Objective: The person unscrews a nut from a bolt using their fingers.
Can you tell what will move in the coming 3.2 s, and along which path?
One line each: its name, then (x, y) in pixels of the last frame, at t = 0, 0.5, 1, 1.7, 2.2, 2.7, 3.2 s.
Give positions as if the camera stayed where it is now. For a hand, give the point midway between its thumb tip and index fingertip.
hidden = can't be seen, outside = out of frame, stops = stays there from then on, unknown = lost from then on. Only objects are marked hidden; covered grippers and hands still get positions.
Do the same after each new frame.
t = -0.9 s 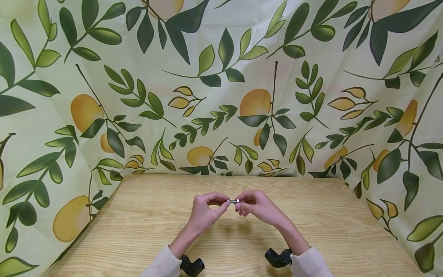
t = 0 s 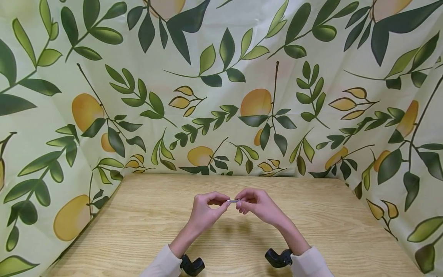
silver metal bolt: (232, 201) (232, 201) (230, 202) (216, 204) stops
left hand: (232, 204) (231, 203) (229, 204) (216, 205) (215, 209) stops

